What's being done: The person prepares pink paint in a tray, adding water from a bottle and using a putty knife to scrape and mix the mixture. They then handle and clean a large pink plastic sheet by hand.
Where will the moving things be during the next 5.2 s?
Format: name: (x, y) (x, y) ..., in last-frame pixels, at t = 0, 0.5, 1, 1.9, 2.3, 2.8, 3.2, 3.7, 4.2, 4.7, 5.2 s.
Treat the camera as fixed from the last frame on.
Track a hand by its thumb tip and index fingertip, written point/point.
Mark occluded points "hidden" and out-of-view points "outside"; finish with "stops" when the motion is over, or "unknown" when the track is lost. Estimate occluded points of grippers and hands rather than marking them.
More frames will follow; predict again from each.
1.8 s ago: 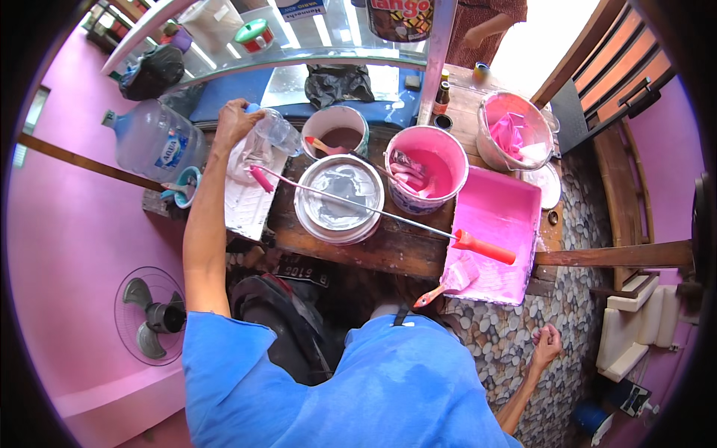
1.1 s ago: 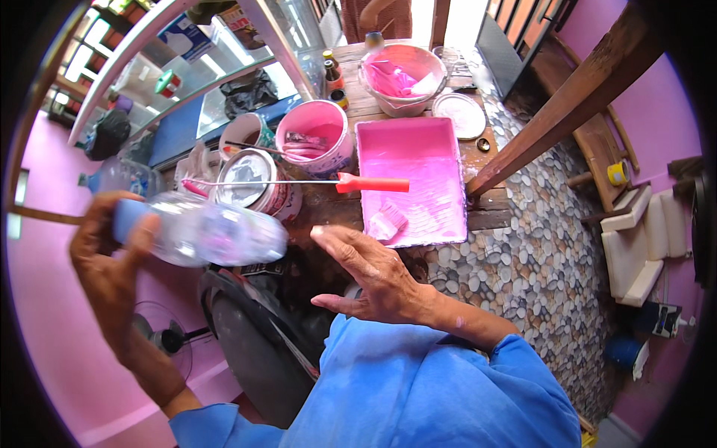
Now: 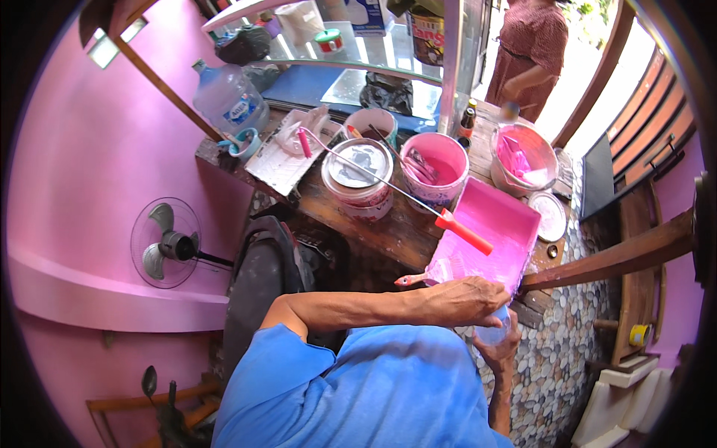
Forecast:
small clear plastic water bottle: (492, 325) (489, 328) (481, 327) (522, 286) (519, 279) (517, 263) (516, 259) (521, 279) (502, 296) (430, 296) (386, 275)
blue bottle cap: hidden hidden (482, 300) (384, 278) (376, 281) (374, 281) (375, 282) (383, 279) (428, 274) (413, 273) (359, 251)
left hand: (498, 328)/(491, 304) (488, 323)/(495, 302) (483, 310)/(476, 291) (383, 285)/(380, 276) (376, 289)/(372, 283) (376, 289)/(371, 282) (377, 291)/(372, 284) (384, 283)/(377, 285) (429, 283)/(429, 270) (419, 279)/(414, 269) (364, 263)/(364, 245)
right hand: (475, 333)/(500, 308) (474, 332)/(497, 309) (467, 330)/(493, 312) (514, 276)/(533, 269) (513, 268)/(526, 265) (508, 256)/(526, 251) (509, 252)/(527, 248) (515, 266)/(525, 276) (495, 289)/(515, 284) (420, 304)/(439, 281) (383, 287)/(393, 256)

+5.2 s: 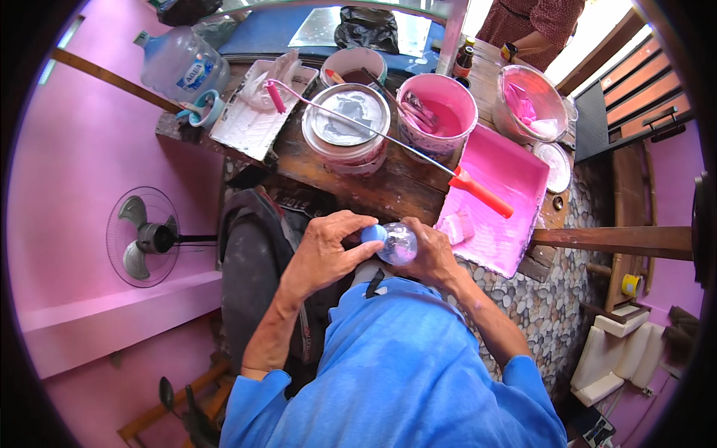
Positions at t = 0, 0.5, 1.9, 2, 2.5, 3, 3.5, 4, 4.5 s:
small clear plastic water bottle: (397, 244) (372, 245) (262, 132) (282, 136) stops
blue bottle cap: (373, 235) (340, 241) (261, 117) stops
left hand: (379, 246)/(376, 223) (347, 255)/(349, 227) (260, 123)/(248, 116) (268, 143)/(253, 137) (383, 358)/(371, 355) (397, 360)/(388, 352) (436, 367)/(430, 355) (476, 361)/(470, 354) (492, 363)/(488, 359)
right hand: (396, 260)/(404, 223) (376, 264)/(369, 225) (487, 308)/(486, 309) (491, 328)/(489, 333) (476, 407)/(475, 402) (476, 405)/(474, 402) unknown

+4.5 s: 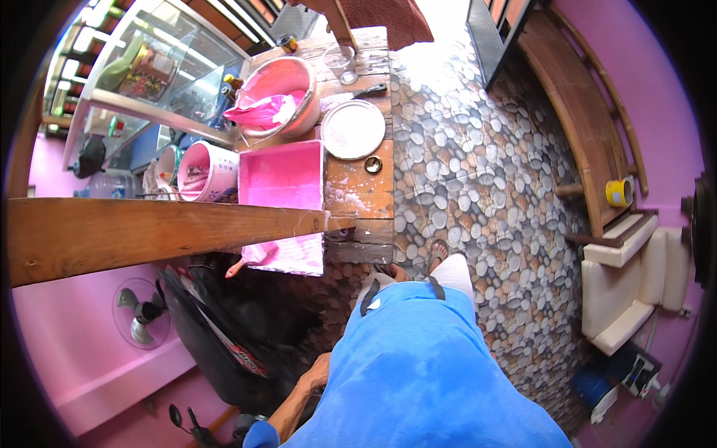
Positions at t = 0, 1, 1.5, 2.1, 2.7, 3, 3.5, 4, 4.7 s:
pink paint tray: (282, 202) (282, 202) (282, 202) (274, 222) (270, 240) (261, 248) (251, 251) stops
black-handled putty knife: (356, 95) (356, 95) (350, 96) (421, 118) (373, 280) (294, 266) (271, 271) (273, 266) (268, 273)
left hand: (345, 361)/(349, 356) (387, 355)/(391, 353) (305, 280)/(310, 268) (280, 271)/(292, 266) (251, 300)/(265, 296) (237, 301)/(251, 295) (227, 291)/(244, 297) (224, 294)/(242, 290) (226, 292)/(244, 295)

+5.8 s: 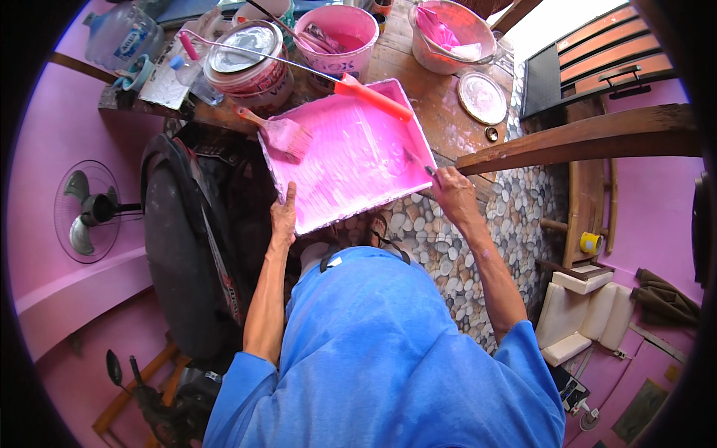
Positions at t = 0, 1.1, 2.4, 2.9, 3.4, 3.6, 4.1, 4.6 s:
black-handled putty knife: (423, 166) (393, 138) (413, 158) (422, 174) (420, 176) (423, 182) (427, 179) (429, 179)
left hand: (291, 184)/(290, 191) (307, 190)/(304, 199) (304, 191)/(302, 201) stops
right hand: (434, 179)/(438, 176) (410, 149)/(411, 142) (427, 175)/(426, 167) (430, 191)/(435, 185) (432, 189)/(435, 184) (433, 191)/(436, 188) (435, 186)/(439, 185) (437, 184)/(442, 183)

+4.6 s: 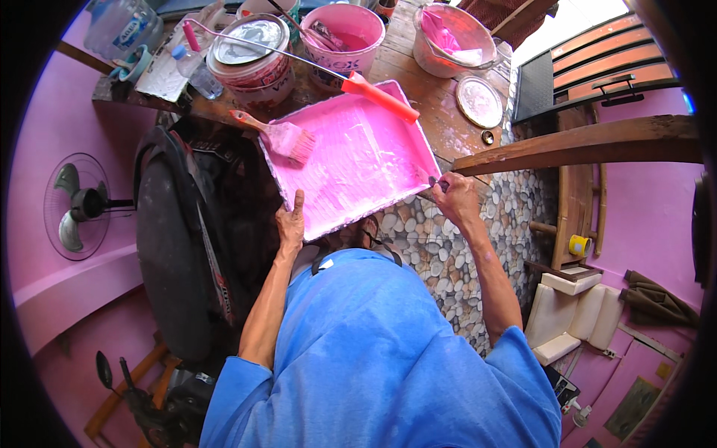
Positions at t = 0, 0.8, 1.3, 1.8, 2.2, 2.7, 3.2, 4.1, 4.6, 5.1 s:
black-handled putty knife: (429, 179) (432, 174) (420, 167) (411, 165) (404, 157) (404, 131) (393, 122) (396, 127) (400, 118) (408, 169)
right hand: (437, 184)/(441, 184) (437, 178)/(443, 179) (429, 176)/(435, 175) (421, 174)/(428, 173) (416, 166)/(422, 164) (414, 144)/(416, 140) (407, 132)/(408, 123) (410, 140)/(411, 128) (413, 130)/(413, 122) (424, 186)/(424, 175)

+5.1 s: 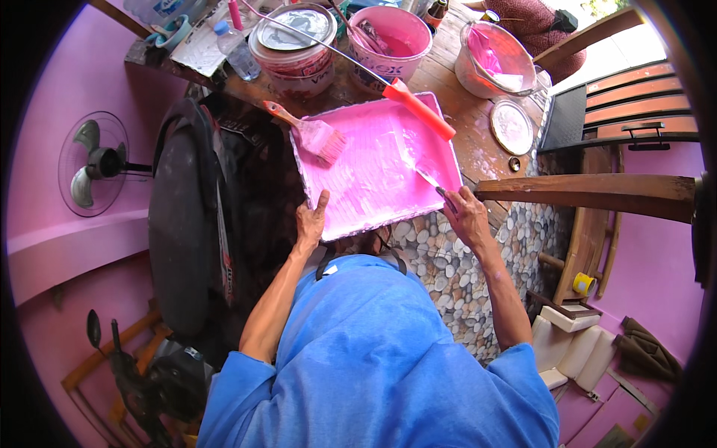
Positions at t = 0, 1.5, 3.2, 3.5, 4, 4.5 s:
black-handled putty knife: (434, 185) (453, 195) (447, 182) (443, 173) (433, 173) (440, 158)
right hand: (447, 205)/(448, 193) (460, 207)/(463, 204) (452, 191)/(457, 188) (450, 185)/(455, 183) (441, 187)/(444, 179) (442, 175)/(446, 167)

